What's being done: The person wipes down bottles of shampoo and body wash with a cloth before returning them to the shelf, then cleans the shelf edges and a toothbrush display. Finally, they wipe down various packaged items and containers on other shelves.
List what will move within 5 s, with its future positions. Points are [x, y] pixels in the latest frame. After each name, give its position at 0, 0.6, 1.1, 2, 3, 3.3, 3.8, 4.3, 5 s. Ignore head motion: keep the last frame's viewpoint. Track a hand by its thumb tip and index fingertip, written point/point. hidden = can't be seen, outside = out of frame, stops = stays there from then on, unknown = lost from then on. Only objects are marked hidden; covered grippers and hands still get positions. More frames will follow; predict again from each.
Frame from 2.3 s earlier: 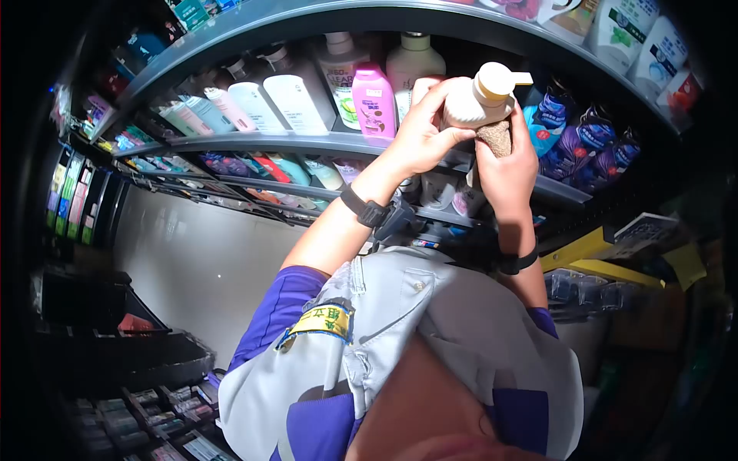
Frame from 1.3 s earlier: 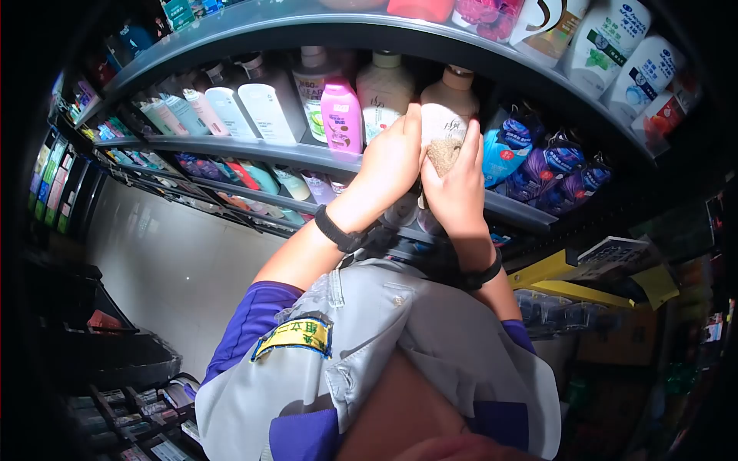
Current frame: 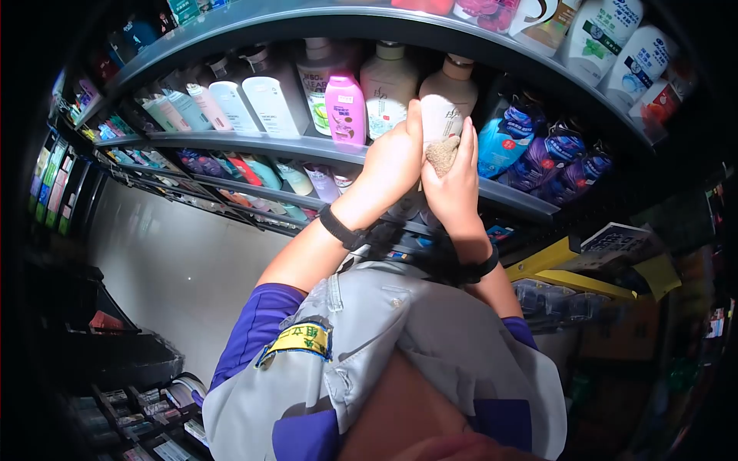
tan cleaning cloth: [442, 154] [442, 163] [349, 169] [243, 164] [269, 155] [229, 144] [234, 146] [232, 145] [219, 141]
left hand: [421, 139]/[410, 99] [420, 149]/[405, 105] [306, 148]/[304, 137] [227, 167]/[234, 166] [256, 151]/[264, 142] [225, 150]/[226, 138] [235, 152]/[236, 139] [230, 148]/[231, 141] [220, 118]/[218, 113]
right hand: [425, 150]/[470, 115] [428, 166]/[461, 129] [344, 173]/[353, 134] [250, 168]/[265, 147] [289, 152]/[287, 135] [239, 151]/[243, 134] [236, 147]/[240, 140] [235, 164]/[237, 145] [224, 137]/[220, 115]

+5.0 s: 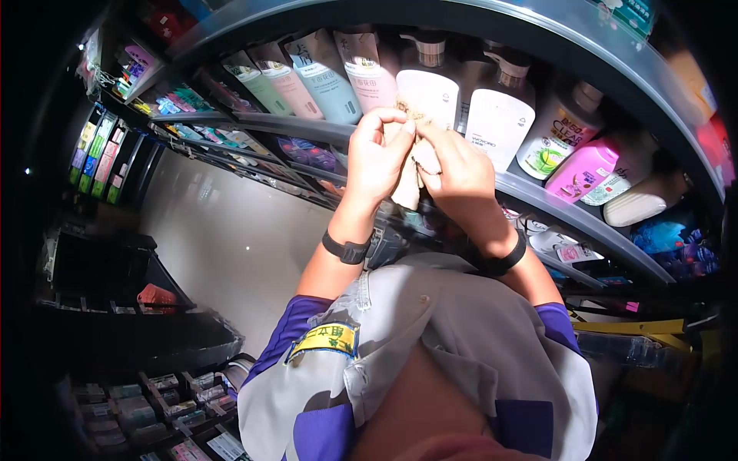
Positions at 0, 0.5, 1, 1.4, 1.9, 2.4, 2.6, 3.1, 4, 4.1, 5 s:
tan cleaning cloth: [413, 161] [400, 129] [440, 125] [423, 132] [404, 143] [406, 182] [428, 173] [357, 171] [282, 173] [283, 183] [248, 195]
white pump bottle: [427, 96] [427, 96] [427, 96] [431, 80] [400, 92] [416, 117] [422, 111] [342, 146] [293, 174] [298, 179] [294, 225]
left hand: [413, 125]/[406, 116] [397, 107]/[407, 93] [419, 76]/[407, 37] [415, 80]/[418, 49] [375, 91]/[363, 40] [424, 150]/[415, 81] [428, 152]/[403, 98] [366, 174]/[337, 147] [282, 202]/[268, 177] [284, 207]/[274, 180] [255, 258]/[280, 207]
right hand: [423, 157]/[425, 124] [408, 130]/[423, 90] [441, 129]/[452, 106] [437, 123]/[455, 59] [402, 99]/[412, 63] [408, 125]/[410, 71] [422, 121]/[451, 52] [363, 158]/[361, 114] [270, 173]/[269, 142] [268, 174]/[272, 151] [254, 182]/[255, 179]

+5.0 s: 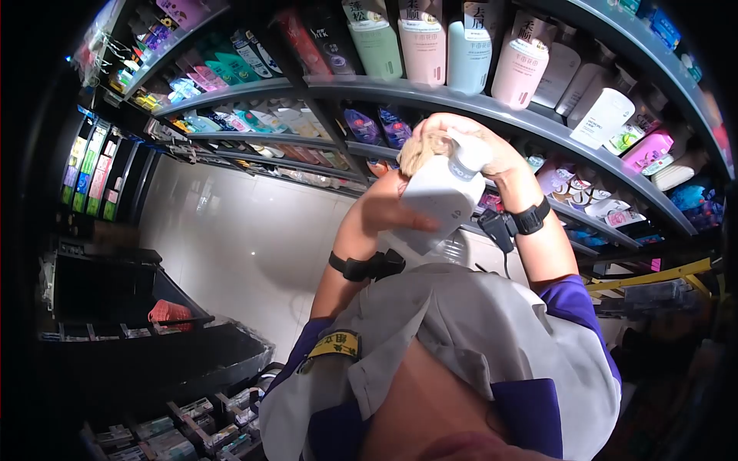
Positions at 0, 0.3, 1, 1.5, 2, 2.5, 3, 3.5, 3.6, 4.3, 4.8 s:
tan cleaning cloth: [420, 151] [424, 102] [441, 140] [379, 128] [437, 136] [427, 149] [418, 141] [439, 96] [432, 82] [376, 121] [388, 156]
white pump bottle: [442, 194] [435, 147] [415, 130] [431, 105] [402, 117] [384, 123] [365, 117] [406, 129] [405, 127] [379, 103] [354, 107]
left hand: [436, 228]/[448, 169] [452, 181]/[437, 142] [429, 152]/[401, 134] [407, 143]/[390, 122] [424, 142]/[391, 131] [376, 115]/[389, 105] [342, 109]/[371, 91] [375, 121]/[396, 92] [375, 119]/[395, 89] [354, 112]/[383, 90] [321, 107]/[343, 85]
right hand: [445, 133]/[422, 134] [469, 122]/[447, 105] [435, 150]/[437, 138] [392, 150]/[381, 123] [437, 109]/[444, 94] [415, 168]/[423, 117] [413, 168]/[413, 116] [427, 125]/[434, 68] [424, 114]/[432, 56] [391, 148]/[364, 104] [404, 179]/[379, 154]

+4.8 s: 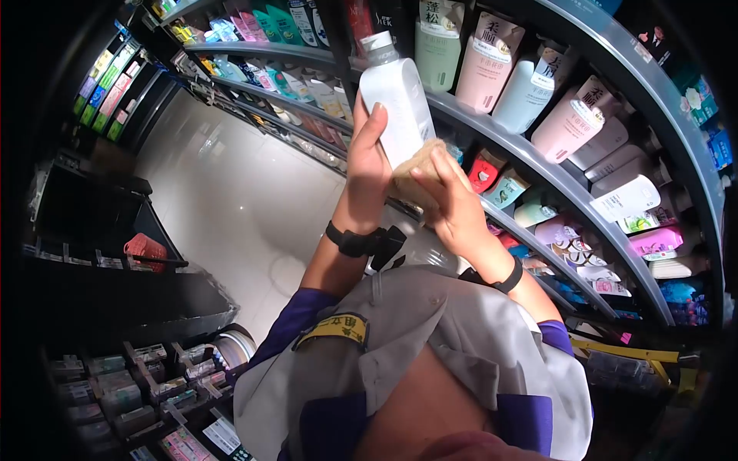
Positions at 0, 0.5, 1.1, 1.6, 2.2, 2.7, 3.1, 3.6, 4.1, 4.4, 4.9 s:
tan cleaning cloth: [417, 173] [434, 138] [482, 126] [428, 197] [419, 150] [476, 161] [505, 181] [528, 196] [525, 193] [526, 187] [534, 190]
white pump bottle: [398, 111] [415, 107] [423, 128] [370, 123] [381, 138] [419, 146] [459, 150] [493, 157] [488, 150] [488, 146] [498, 155]
left hand: [366, 101]/[394, 84] [408, 114]/[421, 93] [398, 118]/[423, 104] [342, 110]/[369, 98] [379, 144]/[378, 127] [407, 151]/[419, 114] [466, 179]/[446, 152] [493, 186]/[480, 146] [490, 173]/[476, 138] [488, 165]/[475, 135] [495, 171]/[484, 138]
right hand: [425, 200]/[410, 169] [417, 179]/[440, 102] [444, 142]/[453, 112] [450, 159]/[445, 140] [427, 131]/[431, 108] [524, 109]/[501, 82] [499, 135]/[511, 92] [548, 145]/[533, 110] [532, 127]/[517, 101] [534, 129]/[517, 101] [547, 142]/[528, 110]

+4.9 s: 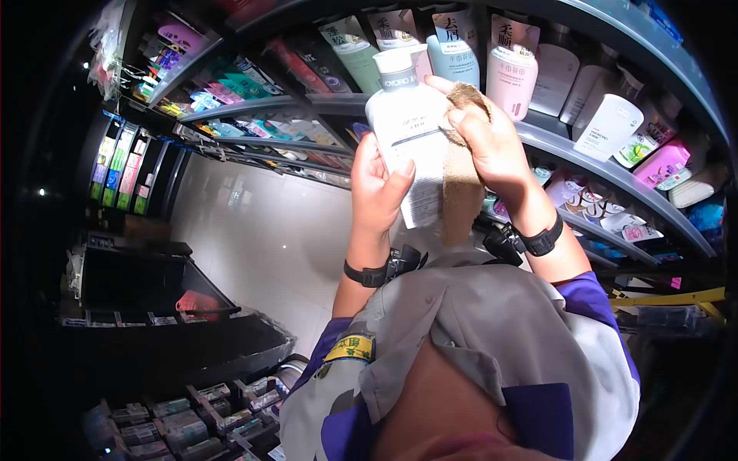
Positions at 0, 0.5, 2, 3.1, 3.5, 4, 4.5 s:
tan cleaning cloth: [461, 159] [408, 141] [483, 186] [592, 162] [572, 198] [567, 152] [579, 160]
white pump bottle: [411, 141] [378, 109] [426, 128] [566, 129] [557, 127] [562, 110] [573, 102]
left hand: [411, 156]/[398, 130] [376, 124]/[374, 110] [439, 153]/[401, 100] [554, 140]/[552, 95] [543, 133]/[542, 94] [556, 127]/[546, 88] [545, 109]/[545, 72]
right hand: [449, 108]/[428, 85] [403, 142]/[417, 78] [459, 188]/[465, 111] [589, 160]/[598, 114] [580, 155]/[587, 108] [567, 144]/[590, 107] [575, 150]/[603, 110]

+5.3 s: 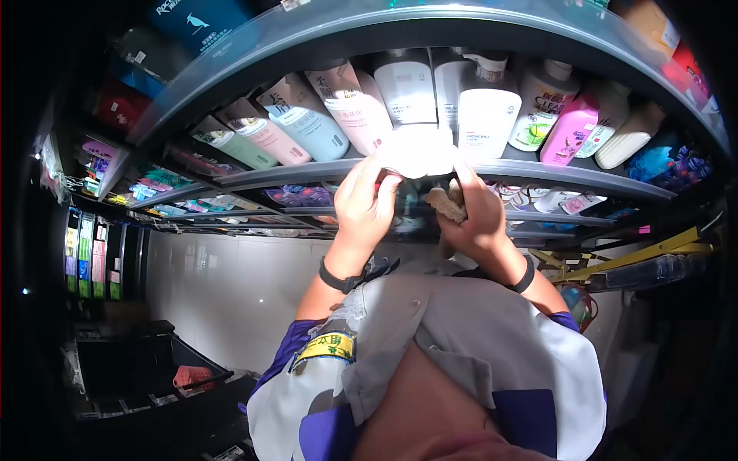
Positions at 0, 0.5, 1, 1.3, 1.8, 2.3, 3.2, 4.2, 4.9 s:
tan cleaning cloth: [445, 205] [438, 176] [438, 181] [438, 182] [436, 183] [447, 185] [418, 207] [395, 183] [406, 173]
white pump bottle: [419, 152] [414, 120] stops
left hand: [394, 168]/[384, 142] [394, 120]/[385, 99] [389, 132]/[377, 95] [393, 151]/[383, 120] [395, 151]/[385, 124] [395, 167]/[388, 145] [396, 213]/[395, 184] [389, 184]/[381, 166] [390, 184]/[385, 169]
right hand: [442, 203]/[456, 150] [436, 172]/[450, 112] [435, 183]/[448, 126] [436, 188]/[449, 132] [434, 183]/[446, 131] [440, 182]/[446, 141] [442, 212]/[433, 188] [410, 189]/[396, 168] [435, 192]/[419, 172]

